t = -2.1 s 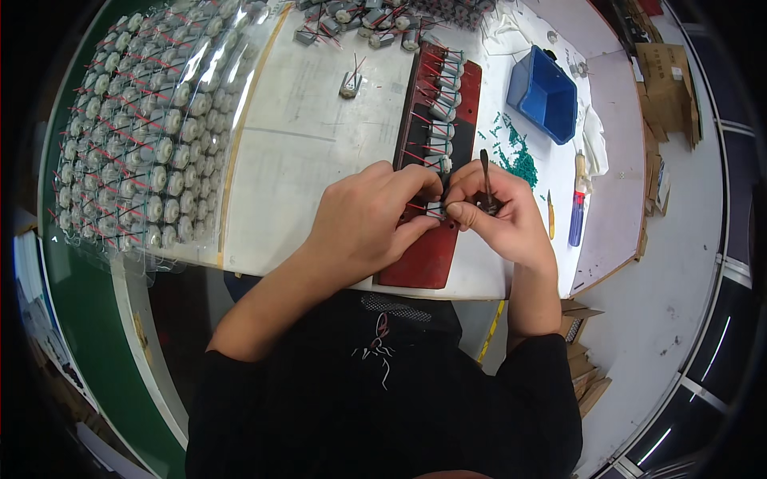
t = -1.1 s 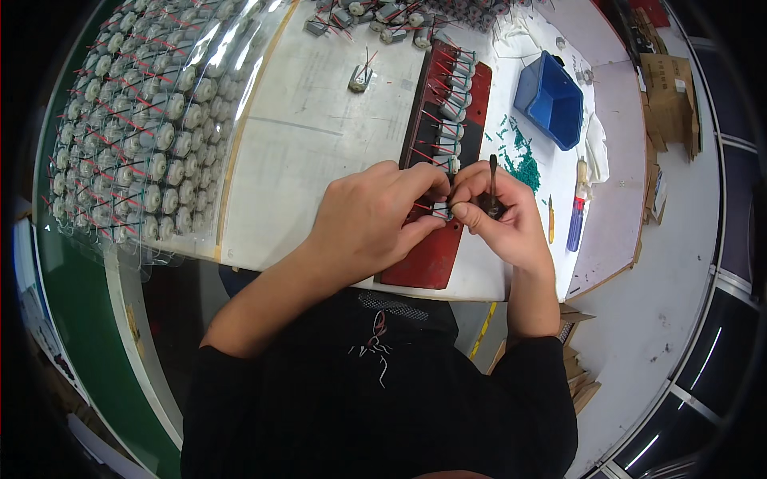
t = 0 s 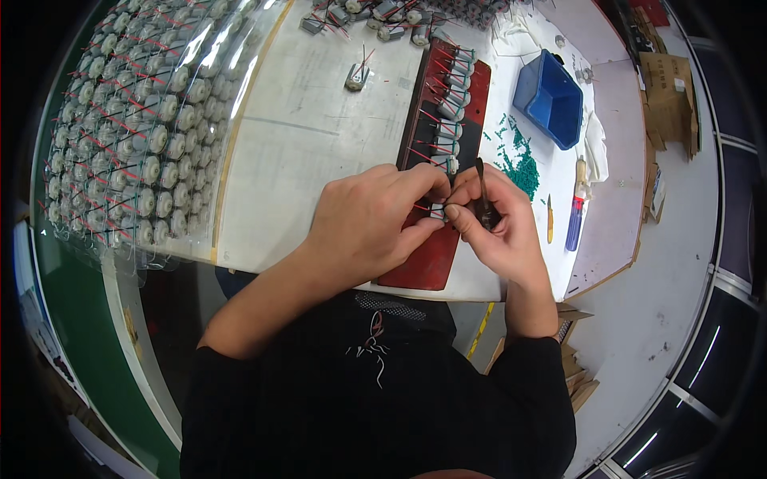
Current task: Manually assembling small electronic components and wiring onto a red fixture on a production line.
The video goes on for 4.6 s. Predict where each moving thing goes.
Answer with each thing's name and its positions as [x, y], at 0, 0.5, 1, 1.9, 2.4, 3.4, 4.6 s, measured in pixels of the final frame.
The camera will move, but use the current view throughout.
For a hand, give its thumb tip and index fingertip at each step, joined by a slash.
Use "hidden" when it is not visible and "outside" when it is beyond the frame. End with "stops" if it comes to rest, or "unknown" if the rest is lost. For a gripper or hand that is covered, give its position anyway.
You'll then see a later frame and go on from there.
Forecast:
dark-handled flat screwdriver: [484, 198] [483, 197] [489, 206] [519, 217] [509, 228] [489, 191] [466, 218]
tiny green plastic piece: hidden hidden [448, 215] [463, 223] [460, 248] [444, 204] [450, 213]
left hand: [434, 223]/[435, 193] [432, 224]/[433, 194] [433, 224]/[434, 194] [444, 231]/[448, 217] [445, 250]/[445, 241] [429, 224]/[433, 215] [443, 224]/[448, 204]
right hand: [448, 213]/[457, 207] [449, 213]/[456, 206] [448, 225]/[458, 213] [465, 231]/[468, 218] [460, 246]/[466, 237] [449, 214]/[454, 209] [465, 222]/[486, 226]

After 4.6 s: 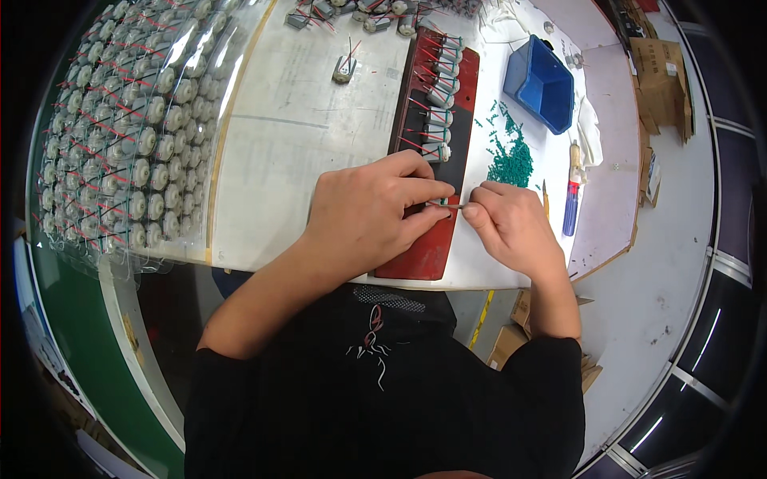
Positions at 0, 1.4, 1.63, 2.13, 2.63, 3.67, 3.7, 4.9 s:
small grey motor with red and black wires: [436, 202] [436, 202] [436, 199] [434, 199] [434, 201] [437, 203] [437, 203] [437, 168]
dark-handled flat screwdriver: [461, 207] [510, 191] [499, 186] [483, 183] [492, 177] [453, 203] [453, 203] [467, 166]
left hand: [438, 214]/[442, 194] [437, 216]/[437, 191] [438, 213]/[438, 184] [437, 216]/[434, 183] [437, 215]/[439, 189] [435, 214]/[438, 192] [435, 214]/[438, 192] [418, 183]/[429, 158]
right hand: [460, 211]/[481, 214] [461, 199]/[469, 200] [449, 199]/[455, 194] [445, 200]/[455, 195] [445, 196]/[465, 195] [441, 199]/[469, 210] [441, 199]/[469, 210] [457, 168]/[458, 145]

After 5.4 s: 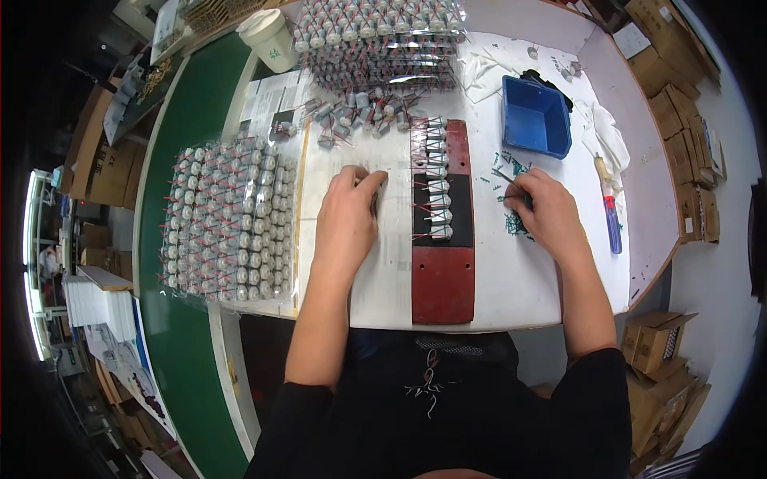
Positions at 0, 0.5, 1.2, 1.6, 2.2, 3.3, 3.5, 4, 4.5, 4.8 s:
small grey motor with red and black wires: [379, 188] [411, 245] [448, 267] [441, 269] [433, 278] [447, 273] [453, 273] [455, 276] stops
dark-handled flat screwdriver: [513, 183] [487, 167] [543, 165] [510, 208] [525, 247] [513, 251] [501, 256] [496, 251] [494, 252] [491, 262]
tiny green plastic piece: hidden hidden hidden [477, 224] [471, 264] [469, 264] [459, 267] [457, 275] stops
left hand: [375, 195]/[380, 172] [408, 253]/[404, 230] [447, 279]/[449, 261] [428, 249]/[424, 232] [421, 275]/[421, 262] [440, 276]/[442, 261] [443, 279]/[442, 270] stops
right hand: [509, 202]/[516, 192] [486, 182]/[493, 178] [514, 173]/[514, 164] [483, 226]/[485, 219] [473, 266]/[484, 261] [476, 258]/[476, 255] [462, 265]/[465, 263] [459, 273]/[462, 269] [458, 271]/[460, 267] [465, 273]/[467, 270]

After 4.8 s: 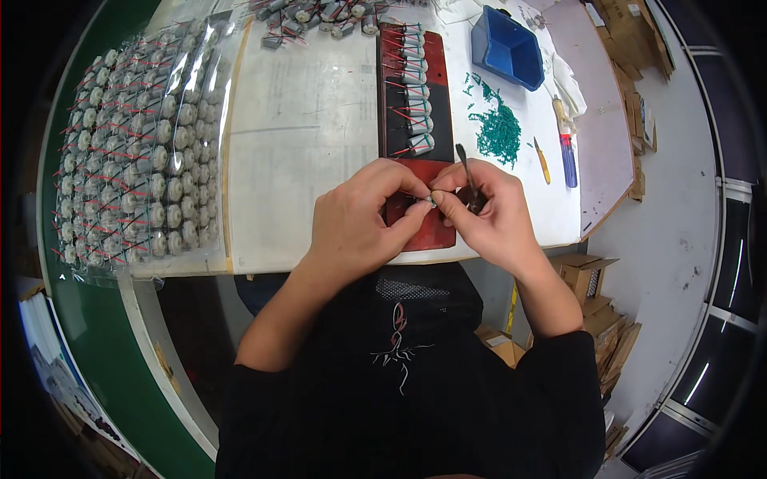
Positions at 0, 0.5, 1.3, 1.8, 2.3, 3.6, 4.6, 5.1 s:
small grey motor with red and black wires: [428, 201] [427, 201] [427, 202] [429, 200] [429, 200] [418, 160] [425, 164] [425, 164]
dark-handled flat screwdriver: [470, 182] [469, 181] [454, 200] [446, 198] [447, 203] [522, 117] stops
left hand: [423, 206]/[416, 194] [429, 210]/[417, 193] [430, 213]/[432, 190] [432, 210]/[430, 189] [433, 209]/[430, 190] [402, 173]/[402, 149] [392, 89]/[370, 98] [404, 95]/[383, 110]
right hand: [439, 195]/[441, 191] [438, 196]/[441, 193] [453, 203]/[472, 203] [438, 195]/[465, 203] [439, 204]/[468, 211] [543, 101]/[501, 130] [548, 96]/[510, 123] [543, 91]/[512, 123]

